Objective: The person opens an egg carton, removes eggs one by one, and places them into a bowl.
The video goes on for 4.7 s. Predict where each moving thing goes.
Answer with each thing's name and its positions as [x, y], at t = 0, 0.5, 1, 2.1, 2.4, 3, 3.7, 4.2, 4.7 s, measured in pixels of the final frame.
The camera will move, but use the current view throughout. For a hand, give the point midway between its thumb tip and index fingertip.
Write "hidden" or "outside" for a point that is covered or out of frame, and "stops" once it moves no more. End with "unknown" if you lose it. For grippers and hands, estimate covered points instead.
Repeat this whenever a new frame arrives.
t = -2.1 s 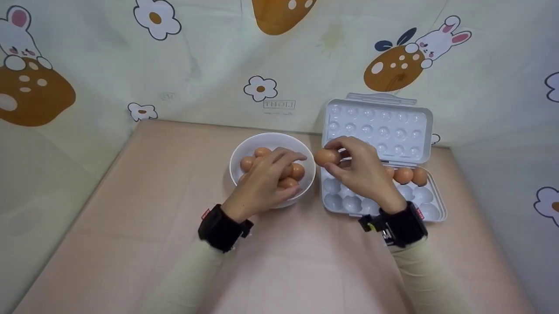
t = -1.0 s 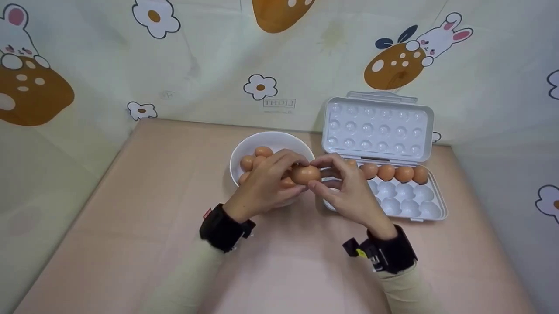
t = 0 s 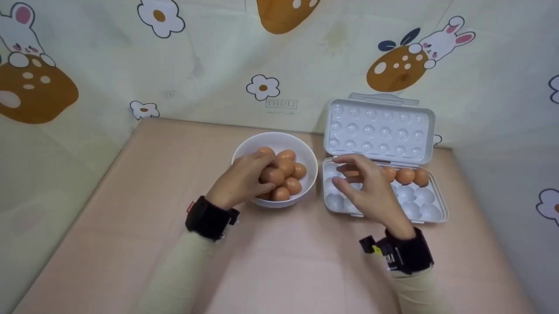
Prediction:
brown egg: [352, 172] [352, 172] [352, 172] [352, 172] [351, 172] [349, 172] [349, 166] [326, 174] [318, 181]
left hand: [271, 179] [270, 182] [268, 182] [306, 190] [318, 202] [321, 208] [315, 194] [313, 181] [314, 182]
right hand: [330, 173] [331, 173] [334, 173] [344, 167] [342, 172] [344, 176] [343, 168] [321, 176] [312, 181]

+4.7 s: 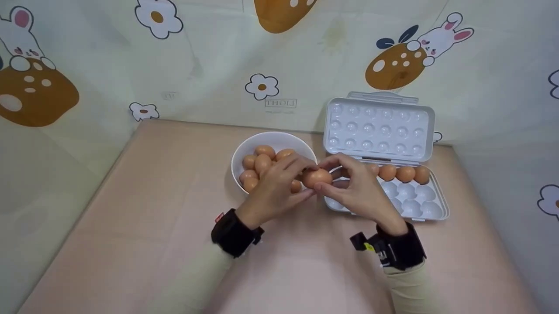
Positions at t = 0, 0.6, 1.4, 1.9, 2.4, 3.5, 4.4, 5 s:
brown egg: [317, 179] [305, 173] [301, 159] hidden hidden hidden [305, 171] [305, 171]
left hand: [314, 181] [302, 175] [296, 173] [300, 175] [304, 172] [331, 184] [336, 203] [327, 188]
right hand: [312, 180] [325, 176] [340, 169] [342, 169] [345, 167] [366, 171] [364, 174] [365, 166]

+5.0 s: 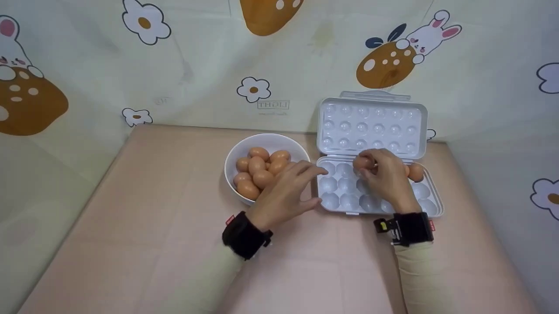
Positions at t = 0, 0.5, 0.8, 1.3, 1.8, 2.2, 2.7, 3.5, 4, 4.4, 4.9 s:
brown egg: [363, 163] [332, 164] [320, 170] [314, 173] [292, 164] [283, 172] [284, 176] stops
left hand: [320, 189] [309, 171] [311, 173] [312, 176] [291, 169] [285, 176] [283, 180] [287, 182] [289, 180] [309, 181] [328, 201]
right hand: [359, 165] [329, 167] [319, 172] [313, 174] [330, 163] [356, 154] [365, 151] [376, 149] [384, 147] [381, 156] [375, 167]

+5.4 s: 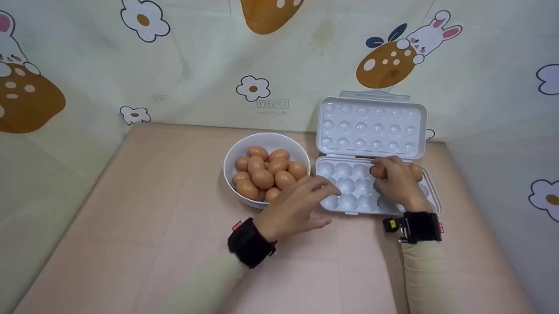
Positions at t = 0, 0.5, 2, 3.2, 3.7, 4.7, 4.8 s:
brown egg: [378, 171] [378, 170] [316, 178] [244, 164] [239, 166] stops
left hand: [331, 210] [330, 210] [314, 180] [239, 168] [235, 171] [246, 166] [252, 167]
right hand: [373, 174] [374, 176] [314, 180] [354, 159] [358, 157] [384, 152] [388, 154]

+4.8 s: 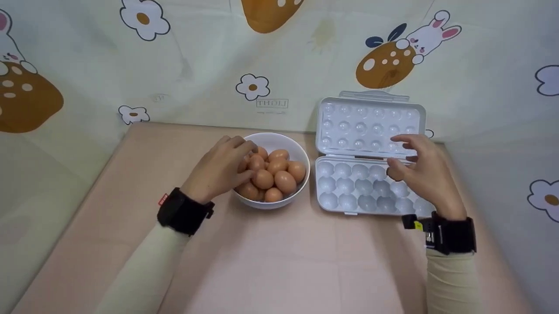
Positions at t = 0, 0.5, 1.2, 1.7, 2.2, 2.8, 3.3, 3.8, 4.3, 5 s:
brown egg: [395, 173] [396, 172] [395, 171] [373, 161] [325, 171] [308, 178] [278, 165] [248, 161] [243, 147] [245, 148]
left hand: [251, 166] [285, 180] [300, 192] [298, 181] [300, 176] [305, 182] [276, 171] [245, 164] [241, 151] [241, 150]
right hand: [387, 154] [388, 171] [388, 179] [368, 167] [323, 175] [305, 181] [325, 168] [344, 160] stops

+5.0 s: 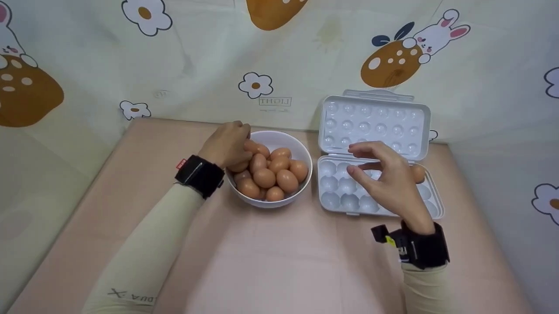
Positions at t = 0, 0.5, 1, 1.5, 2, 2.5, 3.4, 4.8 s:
brown egg: [417, 174] [417, 174] [417, 174] [417, 174] [415, 173] [414, 172] [357, 164] [280, 147]
left hand: [243, 149] [245, 146] [259, 150] [298, 179] [308, 191] [308, 190] [308, 179] [280, 150]
right hand: [347, 163] [352, 161] [384, 154] [406, 167] [410, 182] [409, 184] [354, 166] [319, 174]

